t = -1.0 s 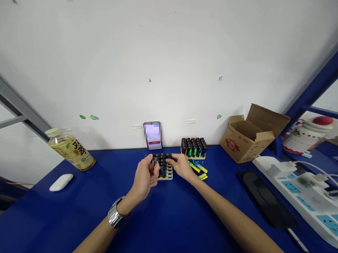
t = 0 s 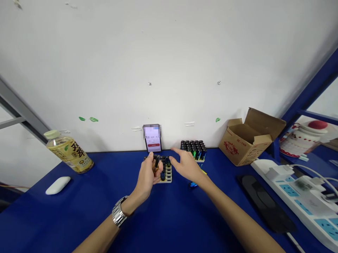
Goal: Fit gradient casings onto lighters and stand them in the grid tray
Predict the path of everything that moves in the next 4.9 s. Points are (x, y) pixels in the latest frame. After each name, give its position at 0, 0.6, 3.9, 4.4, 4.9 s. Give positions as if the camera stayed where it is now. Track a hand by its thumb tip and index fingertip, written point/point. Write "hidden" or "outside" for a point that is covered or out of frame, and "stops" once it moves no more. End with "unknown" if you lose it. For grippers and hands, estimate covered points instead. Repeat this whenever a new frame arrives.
left hand: (154, 152)/(160, 169) (154, 154)/(157, 149) (151, 153)/(155, 159) stops
right hand: (171, 156)/(168, 150) (172, 163)/(167, 163) unknown

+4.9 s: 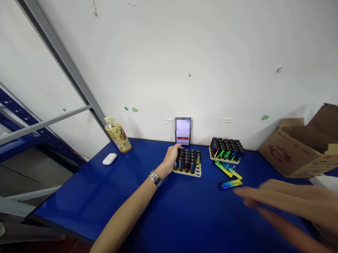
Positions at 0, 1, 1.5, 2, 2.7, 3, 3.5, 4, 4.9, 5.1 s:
blue-yellow gradient lighter: (231, 184) (216, 164) (217, 160) (216, 160) (213, 159) (208, 158) (200, 159) stops
left hand: (182, 144)/(185, 149) (182, 143)/(184, 149) (180, 134)/(183, 139) (177, 122)/(179, 126) (177, 144)/(181, 150) stops
right hand: (258, 210)/(247, 201) (212, 152)/(216, 169) (205, 157)/(216, 166) (206, 157)/(213, 166) (206, 156)/(209, 163) (204, 158)/(208, 166) (197, 161)/(201, 168) (224, 171)/(222, 169) (220, 153)/(221, 170) (219, 154)/(221, 169)

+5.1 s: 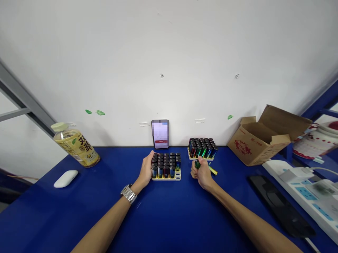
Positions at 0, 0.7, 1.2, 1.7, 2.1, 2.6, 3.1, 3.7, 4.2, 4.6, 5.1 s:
green-yellow gradient lighter: (198, 164) (195, 164) (183, 167) (178, 169) (178, 168) (178, 168) (178, 168) (178, 168) (178, 168) hidden hidden
blue-yellow gradient lighter: (212, 170) (212, 170) (212, 170) (212, 170) (204, 168) (195, 166) (198, 169) (199, 166) (185, 170) (183, 170) (181, 170)
right hand: (196, 155)/(198, 170) (194, 153)/(196, 169) (185, 166)/(183, 166) (181, 167)/(186, 175) (202, 168)/(201, 162) (194, 156)/(191, 171) (195, 158)/(199, 173) (197, 155)/(198, 171) (184, 170)/(182, 169) (186, 170)/(182, 173) (184, 170)/(184, 176)

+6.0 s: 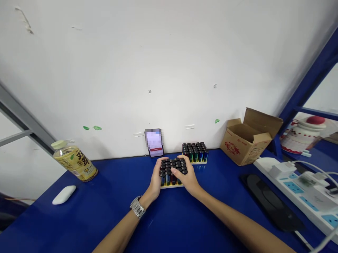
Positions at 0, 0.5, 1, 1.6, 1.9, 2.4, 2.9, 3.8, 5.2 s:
white grid tray of lighters: (172, 174) (185, 173) stops
bunch of red, pink and white gradient lighters: hidden hidden (167, 170) (161, 169) (165, 168) (165, 163) (166, 162) (153, 173) (154, 176)
left hand: (160, 159)/(168, 160) (166, 166)/(167, 162) (168, 171)/(166, 168) (159, 163)/(159, 164) (171, 170)/(168, 167) (172, 164)/(164, 161) (169, 159)/(162, 168) (149, 170)/(146, 172) (145, 177)/(147, 165)
right hand: (173, 169)/(177, 159) (189, 167)/(191, 157) (190, 167)/(190, 158) stops

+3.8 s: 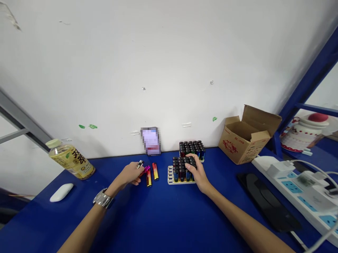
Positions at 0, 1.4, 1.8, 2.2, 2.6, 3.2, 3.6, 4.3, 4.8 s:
bunch of pink, red and blue gradient lighters: hidden hidden hidden hidden hidden (164, 172) (162, 169) (160, 165) (161, 166)
left hand: (145, 168)/(141, 170) (140, 175)/(143, 163) (155, 176)/(153, 162) (159, 174)/(160, 161) (164, 173)/(162, 163) (170, 171)/(168, 170) (167, 169)/(166, 171) (159, 156)/(159, 161) (161, 155)/(158, 156)

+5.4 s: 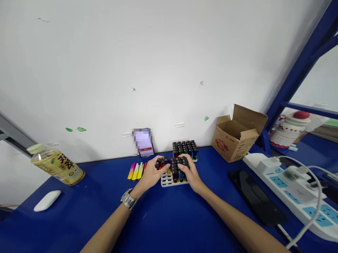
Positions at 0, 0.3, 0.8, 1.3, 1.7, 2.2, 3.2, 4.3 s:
bunch of pink, red and blue gradient lighters: (161, 165) (145, 182) (143, 189) (141, 189) (140, 190) (142, 190) (142, 184) (131, 187)
left hand: (170, 163)/(167, 162) (158, 175)/(145, 179) (147, 184)/(137, 185) (135, 183)/(132, 188) (128, 181)/(124, 178) (132, 180)/(136, 171) (148, 184)/(147, 168) (172, 174)/(170, 171)

